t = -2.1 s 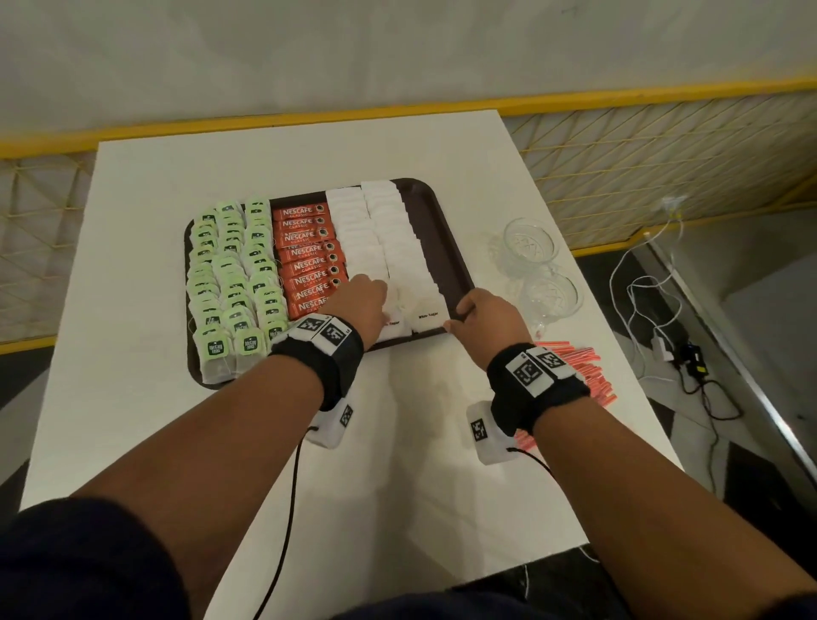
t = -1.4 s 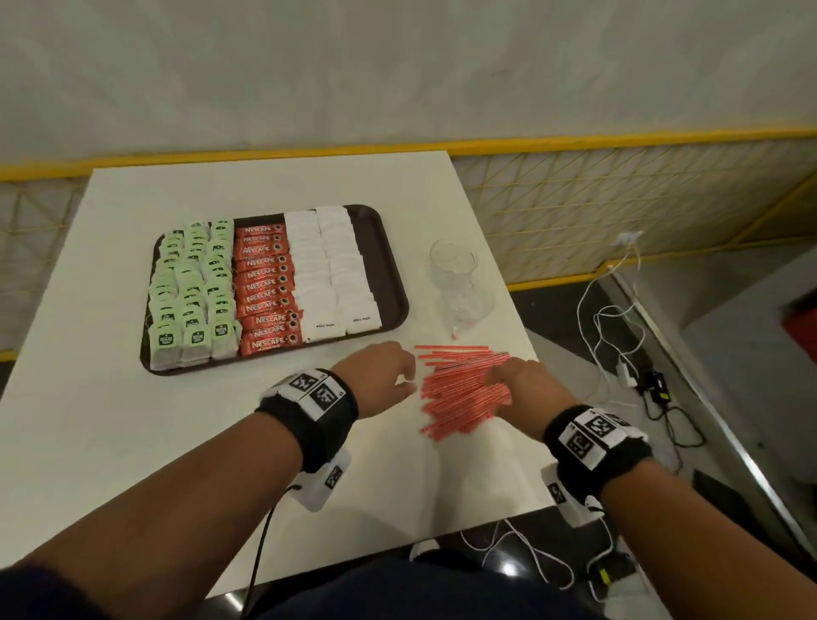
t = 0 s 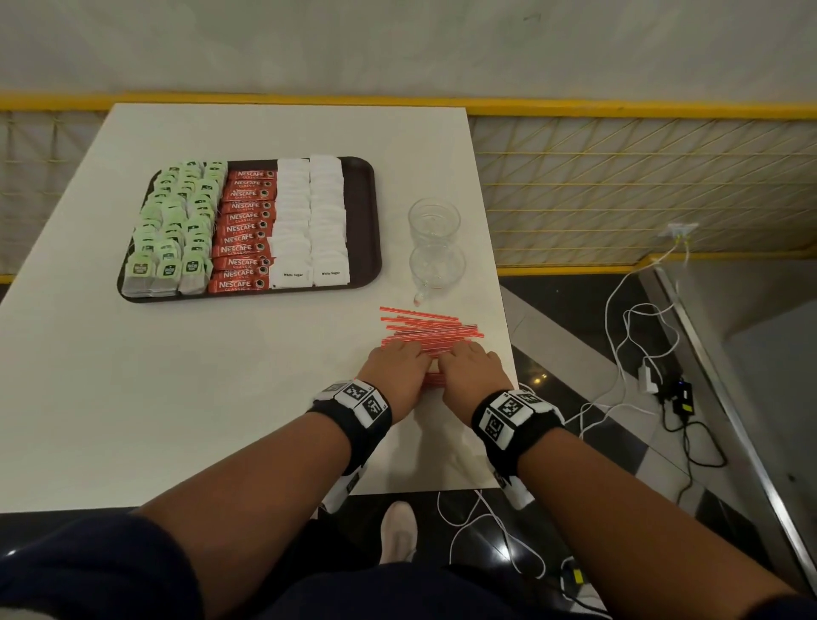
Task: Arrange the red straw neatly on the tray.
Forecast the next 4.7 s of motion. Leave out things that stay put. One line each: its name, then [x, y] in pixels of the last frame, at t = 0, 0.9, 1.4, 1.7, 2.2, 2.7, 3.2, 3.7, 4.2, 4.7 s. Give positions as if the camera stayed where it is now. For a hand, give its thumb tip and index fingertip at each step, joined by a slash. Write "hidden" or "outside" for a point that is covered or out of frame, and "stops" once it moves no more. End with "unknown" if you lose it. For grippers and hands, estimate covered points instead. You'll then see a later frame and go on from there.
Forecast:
bunch of red straws: [434, 376] [434, 395] [438, 361] [389, 260] [280, 205] [195, 183] [156, 160] [167, 159] [175, 185] [165, 177]
left hand: [422, 376]/[425, 362] [424, 383]/[420, 375] [415, 373]/[417, 356] [392, 281]/[380, 279] [327, 268]/[333, 260] [265, 256]/[247, 257] [125, 143]/[226, 196] [158, 151]/[213, 177] [190, 167]/[214, 185] [173, 157]/[195, 175]
right hand: [453, 376]/[444, 363] [442, 393]/[443, 383] [444, 373]/[451, 343] [426, 281]/[436, 273] [270, 194]/[292, 217] [221, 166]/[232, 199] [152, 123]/[154, 152] [159, 147]/[173, 172] [180, 80]/[206, 99] [170, 115]/[199, 142]

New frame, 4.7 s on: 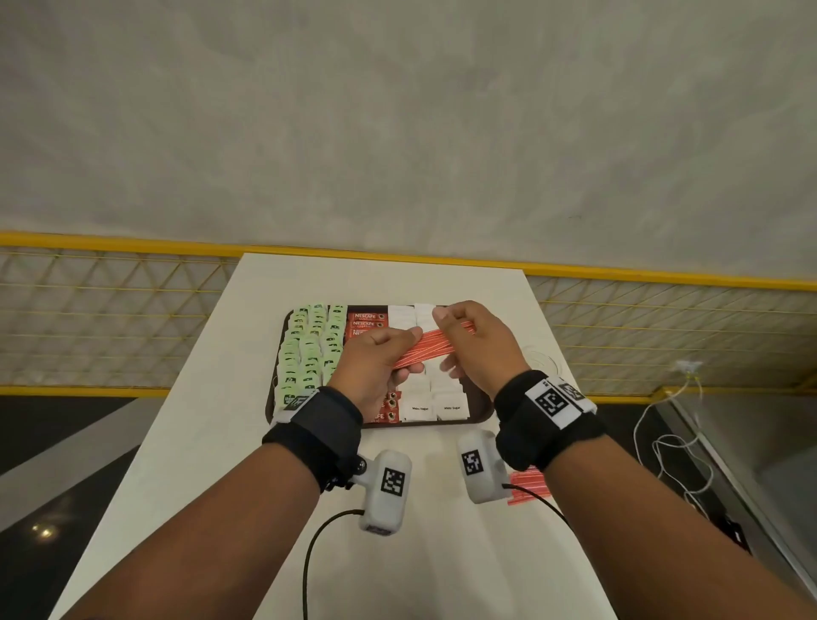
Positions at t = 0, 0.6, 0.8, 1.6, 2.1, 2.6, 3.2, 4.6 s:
bunch of red straws: [428, 346] [408, 358] [401, 358] [446, 337] [480, 360] [469, 386] stops
left hand: [416, 328]/[418, 338] [403, 346]/[414, 383] [392, 347]/[396, 365] [422, 332]/[427, 346] [406, 409]/[402, 416] [393, 424]/[399, 420] [395, 414]/[397, 419] [539, 474]/[533, 464]
right hand: [439, 305]/[439, 319] [406, 322]/[424, 336] [399, 316]/[411, 336] [421, 322]/[427, 329] [466, 353]/[479, 357] [459, 379]/[473, 376] [472, 369]/[482, 374] [568, 483]/[561, 474]

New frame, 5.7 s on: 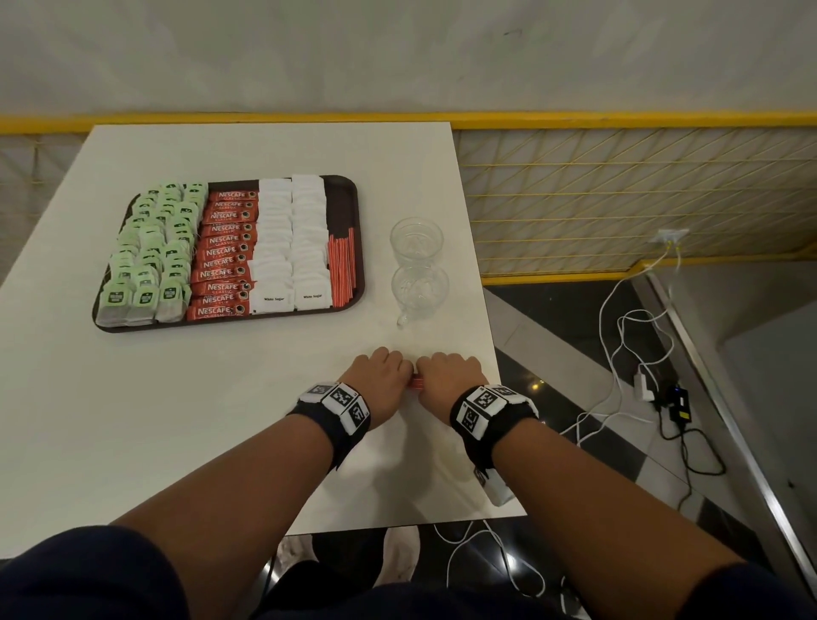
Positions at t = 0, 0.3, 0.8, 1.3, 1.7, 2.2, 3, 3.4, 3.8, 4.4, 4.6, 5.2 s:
bunch of red straws: [416, 381] [409, 356] [333, 267] [209, 235] [174, 230] [195, 235] [186, 244] [150, 258] [143, 247] [255, 184] [313, 158] [342, 203]
left hand: [389, 391]/[383, 398] [376, 372]/[374, 367] [317, 312]/[321, 309] [136, 210]/[216, 270] [135, 202]/[196, 247] [167, 224]/[178, 247] [173, 214]/[185, 245] [166, 245]/[167, 283] [152, 246]/[146, 261] [226, 200]/[256, 227] [256, 228]/[265, 248] [278, 315]/[284, 311]
right hand: [424, 382]/[425, 373] [418, 371]/[439, 341] [294, 251]/[311, 270] [197, 198]/[207, 223] [131, 208]/[149, 228] [225, 107]/[229, 112] [173, 201]/[206, 229] [126, 225]/[141, 242] [96, 262]/[117, 227] [243, 178]/[253, 192] [302, 153]/[309, 167] [330, 197]/[343, 197]

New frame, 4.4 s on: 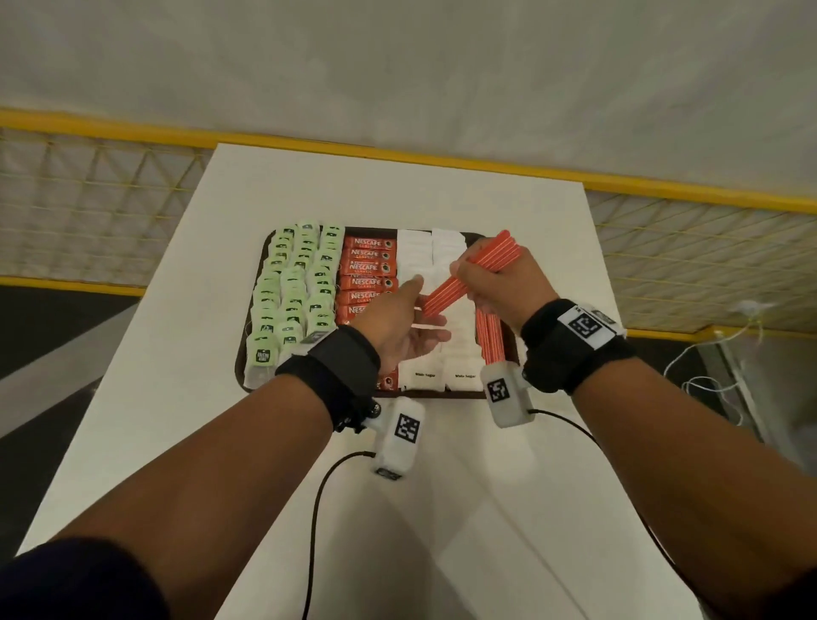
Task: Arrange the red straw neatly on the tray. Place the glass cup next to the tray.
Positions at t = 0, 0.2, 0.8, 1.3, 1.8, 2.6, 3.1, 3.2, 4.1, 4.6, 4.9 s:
bunch of red straws: [489, 339] [489, 339] [489, 339] [489, 339] [489, 339] [483, 346] [411, 337] [404, 333] [391, 309] stops
bunch of red straws: [468, 274] [504, 238] [489, 268] [483, 276] [481, 280] [474, 278] [409, 269] [401, 266] [389, 260] stops
brown tray of packets: [379, 308] [379, 308] [379, 308] [379, 308] [379, 308] [376, 310] [305, 305] [297, 302] [278, 286] stops
left hand: [419, 279]/[440, 307] [437, 307]/[436, 325] [434, 397]/[437, 390] [425, 389]/[436, 387] [423, 385]/[431, 389] [226, 363]/[226, 356] [140, 372]/[148, 365] [134, 371]/[139, 359] [234, 277]/[236, 265] [529, 330]/[525, 300] [576, 360]/[574, 288]
right hand: [455, 264]/[459, 279] [492, 230]/[495, 244] [475, 259]/[493, 263] [500, 264]/[506, 278] [497, 300]/[502, 300] [501, 358]/[506, 354] [434, 349]/[436, 342] [426, 346]/[428, 340] [432, 302]/[451, 282] [686, 399]/[679, 387] [602, 445]/[628, 427]

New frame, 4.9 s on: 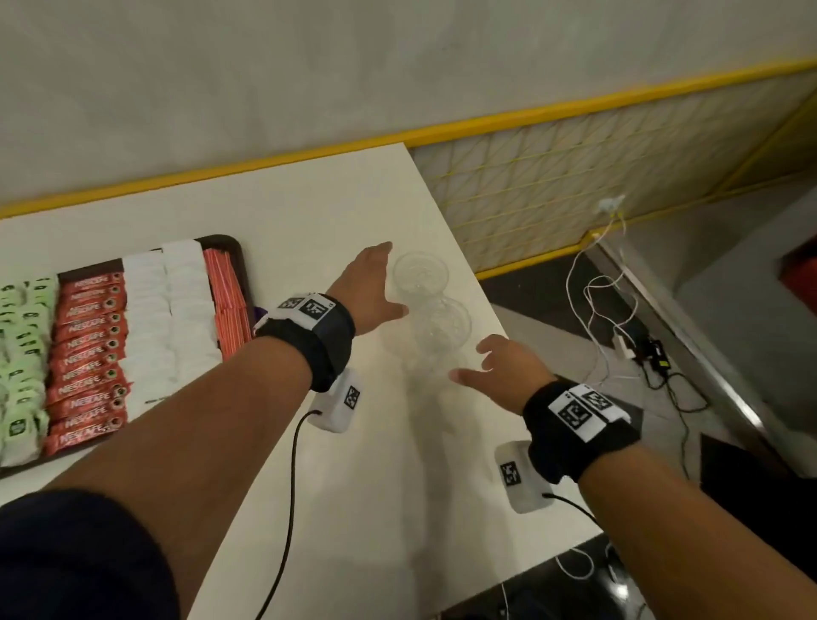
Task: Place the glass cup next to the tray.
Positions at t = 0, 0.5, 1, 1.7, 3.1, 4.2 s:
clear glass cup: [419, 280] [424, 276] [360, 284] [153, 341] [251, 320] [275, 317]
clear glass cup: [439, 327] [447, 324] [431, 307] [284, 281] [255, 267] [255, 267]
left hand: [408, 308]/[386, 242] [416, 304]/[412, 235] [378, 312]/[341, 269] [182, 361]/[113, 313] [270, 344]/[234, 297] [294, 343]/[246, 301]
right hand: [449, 375]/[478, 350] [451, 361]/[462, 360] [444, 335]/[445, 345] [314, 296]/[318, 306] [308, 284]/[300, 292] [323, 289]/[315, 291]

